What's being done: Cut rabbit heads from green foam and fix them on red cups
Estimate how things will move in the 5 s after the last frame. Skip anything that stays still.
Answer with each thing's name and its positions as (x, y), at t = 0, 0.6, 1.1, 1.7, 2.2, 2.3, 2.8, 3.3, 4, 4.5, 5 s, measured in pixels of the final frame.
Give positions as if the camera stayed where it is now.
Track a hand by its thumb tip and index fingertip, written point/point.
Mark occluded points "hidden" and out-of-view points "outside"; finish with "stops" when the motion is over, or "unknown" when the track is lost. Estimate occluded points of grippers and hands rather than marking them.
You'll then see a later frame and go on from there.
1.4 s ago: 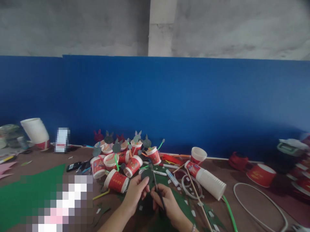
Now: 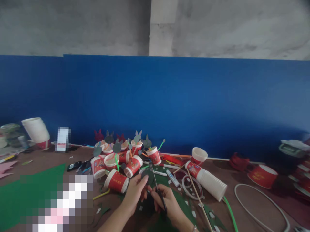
black-handled scissors: (157, 187) (156, 189) (157, 189) (158, 191) (164, 185) (164, 185) (177, 203) (184, 215) (173, 209) stops
round dark green foam cutout: (148, 177) (147, 177) (146, 179) (146, 179) (152, 186) (151, 185) (152, 187) (144, 196) (145, 199) (139, 191) (144, 201)
left hand: (149, 175)/(149, 182) (149, 177)/(145, 185) (148, 179)/(145, 185) (148, 178)/(144, 185) (152, 183)/(149, 187) (151, 180)/(146, 186) (150, 182)/(144, 189) (146, 186)/(145, 186) (142, 204)/(148, 186) (138, 190)/(142, 179) (138, 199)/(145, 182)
right hand: (150, 191)/(152, 197) (150, 192)/(152, 198) (150, 193)/(153, 200) (150, 195)/(154, 200) (155, 184)/(158, 190) (156, 184)/(158, 188) (171, 201)/(176, 203) (173, 212)/(172, 193) (153, 203)/(151, 199) (165, 189)/(159, 182) (166, 187)/(161, 182)

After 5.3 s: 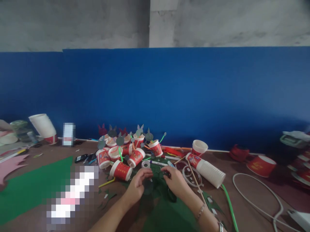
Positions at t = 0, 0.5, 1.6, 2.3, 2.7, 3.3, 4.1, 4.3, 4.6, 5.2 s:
red paper cup with green and yellow straws: (121, 171) (121, 171) (121, 171) (121, 171) (125, 174) (164, 168) (161, 170) (157, 171) (156, 168) (161, 170)
left hand: (143, 191)/(152, 174) (141, 191)/(152, 177) (140, 173)/(146, 169) (133, 169)/(135, 156) (121, 177)/(126, 158) (155, 174)/(154, 157) (157, 153)/(157, 155) (154, 151)/(154, 153) (154, 149)/(154, 151) (158, 158)/(162, 152)
right hand: (169, 176)/(162, 170) (170, 175)/(162, 170) (158, 182)/(152, 179) (157, 182)/(152, 182) (157, 181)/(152, 182) (160, 172)/(161, 162) (157, 175)/(159, 167) unknown

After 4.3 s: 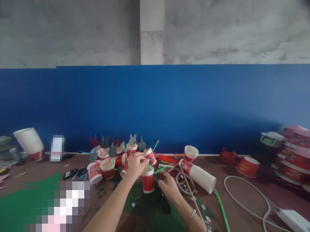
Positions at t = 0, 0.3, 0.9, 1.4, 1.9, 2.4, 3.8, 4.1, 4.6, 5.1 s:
red paper cup with green and yellow straws: (148, 180) (148, 178) (151, 178) (151, 174) (149, 174) (149, 174) (149, 178) (154, 184) (151, 189) (151, 191)
left hand: (147, 159)/(147, 162) (147, 158)/(147, 160) (150, 166)/(154, 160) (159, 177)/(161, 161) (158, 172)/(159, 171) (157, 171)/(158, 175) (148, 177)/(148, 160) (154, 179)/(154, 162) (151, 176)/(152, 160) (154, 176)/(156, 164)

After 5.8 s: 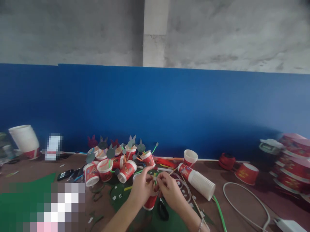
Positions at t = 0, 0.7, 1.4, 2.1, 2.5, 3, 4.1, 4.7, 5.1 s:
red paper cup with green and yellow straws: (151, 197) (151, 198) (152, 200) (155, 220) (156, 216) (156, 210) hidden hidden (148, 193)
left hand: (152, 181)/(155, 168) (154, 182)/(157, 179) (154, 185)/(156, 182) (163, 196)/(157, 196) (161, 186)/(157, 189) (160, 188)/(155, 185) (154, 181)/(157, 187) (153, 180)/(156, 185) (149, 175)/(150, 176)
right hand: (158, 178)/(158, 183) (157, 178)/(158, 182) (157, 180)/(157, 180) (157, 196)/(162, 198) (158, 187)/(163, 189) (165, 174)/(164, 179) (161, 180)/(159, 186) (161, 180)/(159, 185) (169, 175)/(167, 179)

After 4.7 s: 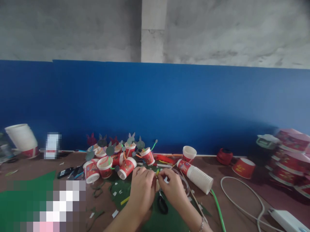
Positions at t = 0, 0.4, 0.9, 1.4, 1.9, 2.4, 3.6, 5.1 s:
round dark green foam cutout: hidden hidden (144, 201) (146, 199) (150, 189) (157, 171) (155, 171) (148, 167)
red paper cup with green and yellow straws: hidden (147, 189) (133, 172) (135, 174) (136, 178) (152, 199) (153, 199) (151, 195)
left hand: (153, 176)/(156, 181) (148, 171)/(149, 173) (133, 159)/(134, 158) (136, 161)/(137, 159) (138, 162)/(139, 161) (156, 179)/(157, 176) (157, 176)/(156, 177) (153, 168)/(152, 170)
right hand: (161, 176)/(159, 180) (168, 171)/(166, 174) (150, 196)/(147, 194) (145, 207)/(143, 198) (149, 192)/(150, 194) (159, 170)/(158, 166) (162, 171)/(157, 165) (148, 190)/(156, 191)

